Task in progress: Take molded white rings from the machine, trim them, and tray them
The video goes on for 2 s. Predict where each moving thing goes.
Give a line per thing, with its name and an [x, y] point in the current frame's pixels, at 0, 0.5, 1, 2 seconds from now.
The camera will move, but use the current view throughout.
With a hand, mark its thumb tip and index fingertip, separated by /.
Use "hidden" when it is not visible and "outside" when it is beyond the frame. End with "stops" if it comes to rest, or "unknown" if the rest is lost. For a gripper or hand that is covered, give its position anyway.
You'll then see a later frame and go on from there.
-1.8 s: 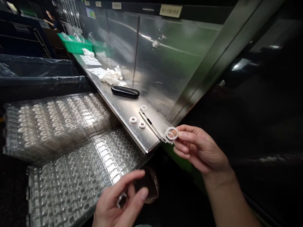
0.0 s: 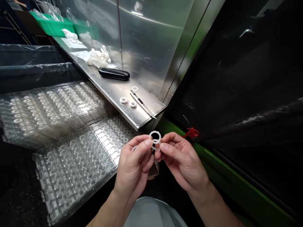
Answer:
white plastic ring: [155, 136] [157, 139] [167, 143] [175, 149]
white plastic ring: [156, 144] [156, 144] [167, 152] [174, 159]
left hand: [154, 139]/[152, 141] [156, 140]/[153, 141] [158, 141]/[160, 148] [161, 149]/[162, 151]
right hand: [161, 145]/[163, 143] [162, 145]/[163, 139] [170, 147]/[166, 144] [177, 151]/[174, 150]

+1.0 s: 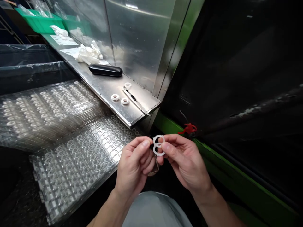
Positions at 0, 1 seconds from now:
white plastic ring: [159, 141] [168, 146]
white plastic ring: [159, 149] [168, 156]
left hand: [150, 139]/[153, 146] [154, 146]/[156, 149]
right hand: [162, 144]/[158, 141] [171, 149]/[168, 147]

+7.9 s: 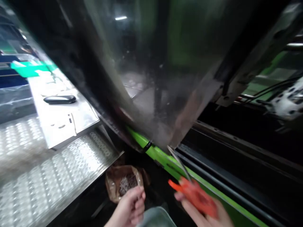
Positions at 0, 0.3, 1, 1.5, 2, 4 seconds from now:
white plastic ring: hidden [111, 186] [127, 183] [137, 180] [137, 177] hidden
white plastic ring: hidden [109, 200] [125, 197] [135, 193] [137, 190] hidden
red air blow gun: [195, 195] [151, 141] [145, 146] [145, 146] [145, 146] hidden
left hand: [143, 184]/[144, 195] [106, 168]/[122, 164] [121, 160]/[141, 163] [132, 157]/[152, 159] [137, 158]/[147, 161] unknown
right hand: [182, 190]/[180, 187] [149, 149]/[147, 143] [130, 202]/[124, 203] [136, 194]/[132, 194] [140, 190]/[140, 196] [260, 59]/[259, 60]

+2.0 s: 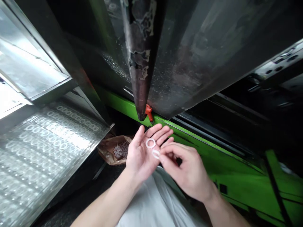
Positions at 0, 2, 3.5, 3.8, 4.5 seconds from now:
white plastic ring: [151, 143] hidden hidden hidden [224, 111]
right hand: [161, 154]/[160, 159] outside [250, 33]/outside [248, 34]/[270, 3] [267, 23]/[276, 5]

